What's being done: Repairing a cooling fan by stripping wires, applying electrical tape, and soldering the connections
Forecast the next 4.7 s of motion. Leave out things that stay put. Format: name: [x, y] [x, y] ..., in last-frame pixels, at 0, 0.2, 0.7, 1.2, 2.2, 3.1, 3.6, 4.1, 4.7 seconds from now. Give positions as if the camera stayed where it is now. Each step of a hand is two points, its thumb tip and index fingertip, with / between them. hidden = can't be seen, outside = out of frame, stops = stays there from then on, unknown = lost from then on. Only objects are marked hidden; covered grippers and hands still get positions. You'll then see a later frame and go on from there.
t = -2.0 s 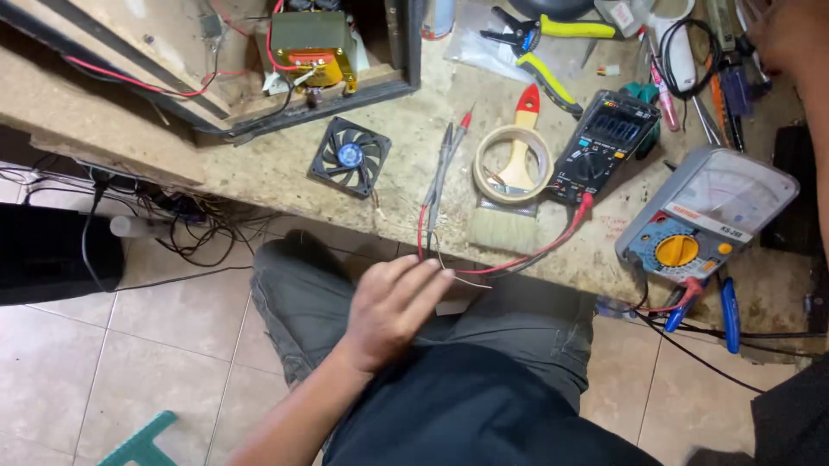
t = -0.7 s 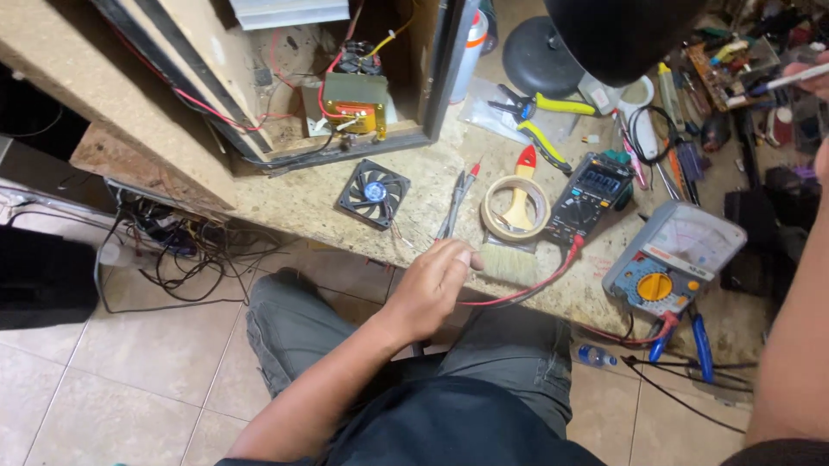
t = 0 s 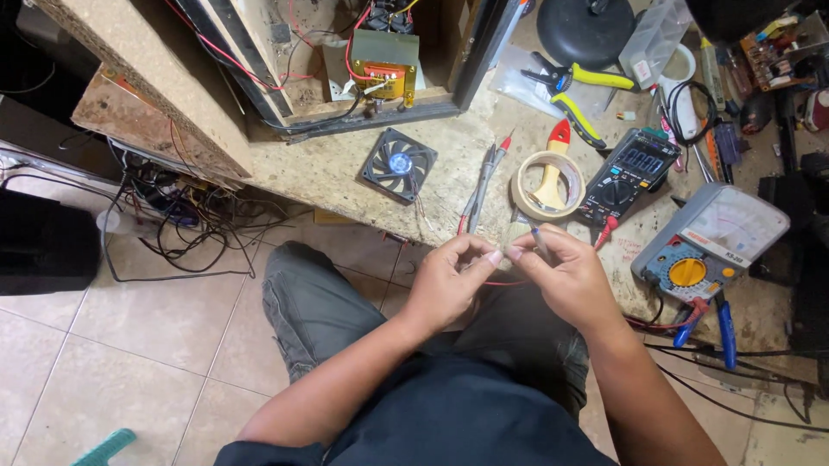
white craft knife with blue cap: [540, 245] [545, 239] [561, 271] [592, 262] [559, 255] [542, 279] [544, 278] [540, 276] [534, 267]
short thin wire: [503, 255] [499, 250] [491, 284] [526, 280] [522, 261] [515, 258] [520, 260] [523, 260] [526, 257]
left hand: [496, 258]/[496, 252] [472, 246]/[479, 240] [403, 212]/[417, 197] [399, 199]/[417, 189] [520, 268]/[520, 259] [513, 248]/[509, 244] [517, 247]/[514, 245] [519, 249]/[519, 249] [521, 250]/[523, 249]
right hand: [511, 253]/[508, 249] [517, 249]/[513, 247] [529, 285]/[526, 280] [558, 273]/[559, 267] [528, 260]/[526, 254] [533, 279]/[536, 265] stops

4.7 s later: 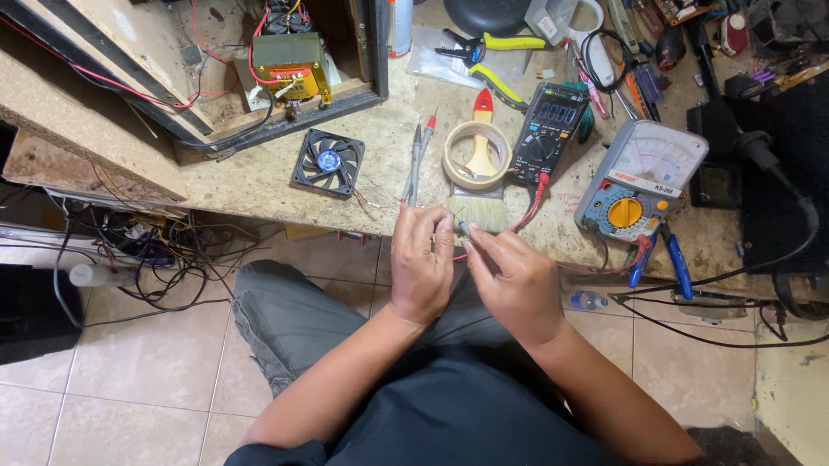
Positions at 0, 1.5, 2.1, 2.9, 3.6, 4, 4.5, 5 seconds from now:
white craft knife with blue cap: [468, 233] [456, 234] [452, 233] [461, 227] [471, 237] [465, 250] [480, 239] [484, 234]
short thin wire: [455, 224] [443, 223] [438, 222] [439, 228] [452, 236] [450, 239] [448, 244] [446, 236]
left hand: [448, 218]/[452, 217] [432, 218]/[438, 216] [429, 218]/[434, 219] [436, 227]/[439, 237] [445, 232]/[445, 243] [464, 245]/[443, 251] [471, 258]/[439, 252] [467, 243]/[425, 261]
right hand: [468, 245]/[465, 232] [456, 247]/[455, 236] [453, 245]/[453, 235] [451, 229]/[448, 224] [455, 236]/[452, 232] [449, 248]/[451, 237] [454, 236]/[450, 228] [463, 224]/[457, 222]

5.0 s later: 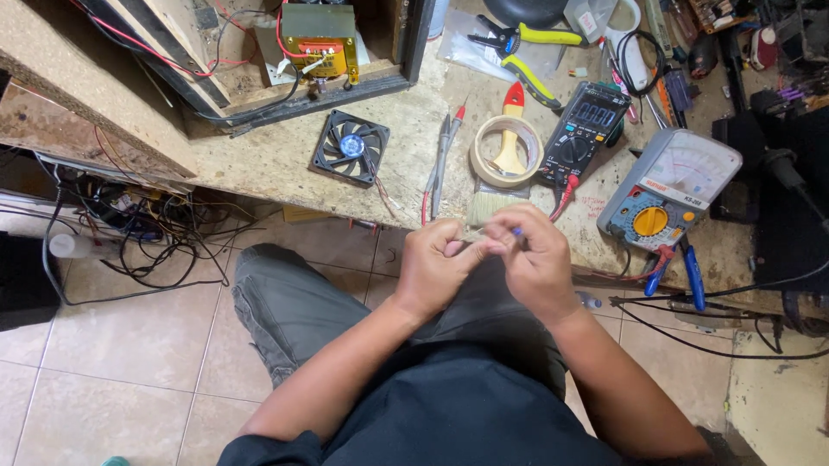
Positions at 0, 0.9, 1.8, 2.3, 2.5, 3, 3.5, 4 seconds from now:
white craft knife with blue cap: [514, 234] [506, 236] [516, 237] [513, 239] [519, 236] [506, 245] [508, 243] [499, 225]
left hand: [496, 243]/[450, 258] [461, 223]/[471, 227] [470, 227]/[478, 219] [469, 224]/[475, 216] [468, 225]/[476, 217] [468, 225]/[478, 217] [461, 224]/[477, 226] [465, 228]/[476, 242]
right hand: [493, 223]/[487, 221] [484, 227]/[475, 204] [507, 233]/[489, 206] [505, 236]/[487, 215] [505, 235]/[491, 217] [501, 241]/[482, 228] [504, 241]/[482, 232] [497, 230]/[470, 207]

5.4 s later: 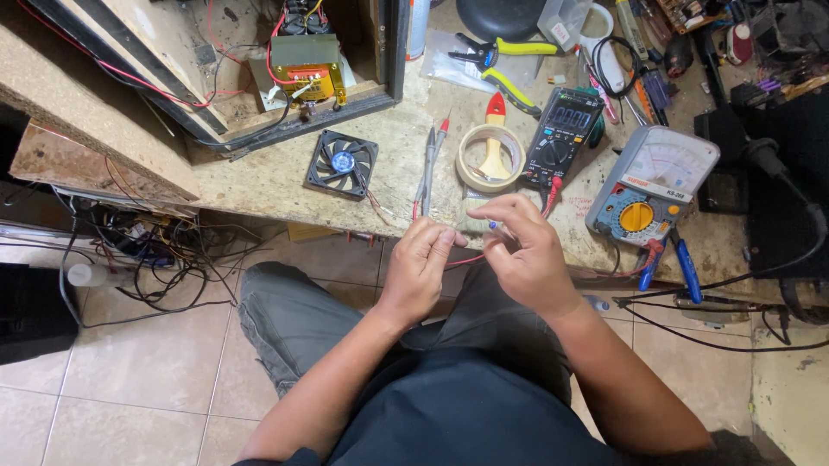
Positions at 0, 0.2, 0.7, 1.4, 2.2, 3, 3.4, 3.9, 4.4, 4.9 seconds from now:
white craft knife with blue cap: [495, 228] [488, 233] [495, 229] [494, 211] [492, 214] [496, 221] [500, 222] [497, 217] [488, 218] [483, 207]
left hand: [449, 230]/[465, 242] [449, 230]/[463, 243] [450, 231]/[456, 249] [451, 220]/[466, 241] [454, 220]/[455, 220] [456, 226]/[458, 228] [450, 222]/[454, 226] [465, 229]/[467, 208] [459, 229]/[463, 200] [453, 228]/[466, 208]
right hand: [488, 231]/[469, 210] [486, 236]/[464, 217] [460, 243]/[459, 207] [463, 214]/[450, 216] [471, 211]/[466, 219] [464, 241]/[456, 212] [464, 232]/[459, 218] [464, 215]/[461, 221] [466, 219]/[459, 222] [458, 217]/[457, 222]

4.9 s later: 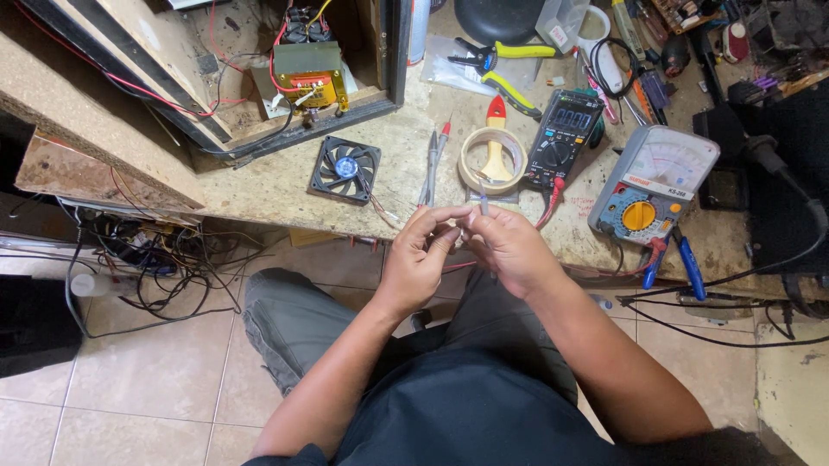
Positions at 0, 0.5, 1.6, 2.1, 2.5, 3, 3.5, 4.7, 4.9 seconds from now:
white craft knife with blue cap: [484, 207] [480, 206] [495, 223] [497, 228] [492, 229] [485, 221] [487, 214] [498, 169] [491, 150]
short thin wire: [460, 227] [459, 229] [457, 223] [455, 217] [458, 221] [448, 219] [452, 223] [430, 225] [431, 225]
left hand: [455, 228]/[468, 208] [454, 230]/[471, 210] [449, 222]/[449, 214] [445, 216]/[446, 213] [450, 219]/[450, 215] [442, 219]/[446, 217] [442, 218]/[446, 214] [429, 221]/[431, 203] [429, 220]/[429, 201]
right hand: [459, 218]/[459, 223] [459, 212]/[454, 222] [476, 221]/[467, 200] [481, 229]/[468, 208] [480, 228]/[461, 206] [447, 228]/[448, 198] [456, 210]/[451, 211] [499, 193]/[497, 156] [492, 157]/[486, 127]

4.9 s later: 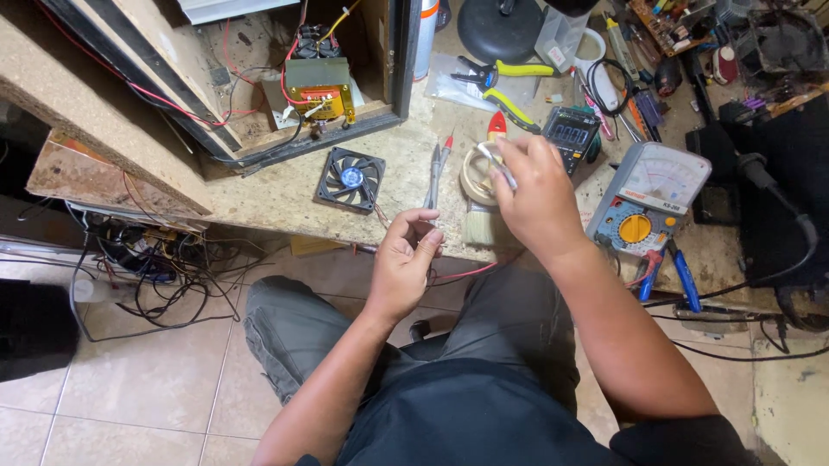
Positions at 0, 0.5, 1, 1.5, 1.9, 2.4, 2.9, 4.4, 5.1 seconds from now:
short thin wire: [437, 236] [435, 237] [449, 242] [446, 245] [452, 256] [439, 245] [451, 259] [455, 251] [455, 251]
left hand: [435, 231]/[436, 213] [446, 238]/[449, 223] [444, 240]/[447, 227] [442, 240]/[447, 239] [446, 249]/[444, 251] [432, 237]/[438, 243] [453, 266]/[453, 253] [446, 246]/[451, 242] [442, 246]/[449, 243]
right hand: [497, 171]/[492, 142] [450, 243]/[438, 237] [454, 241]/[449, 237] [450, 247]/[447, 246] [456, 248]/[452, 259] [440, 257]/[439, 246] [457, 254]/[456, 253] [463, 251]/[463, 240] [462, 254]/[463, 238]

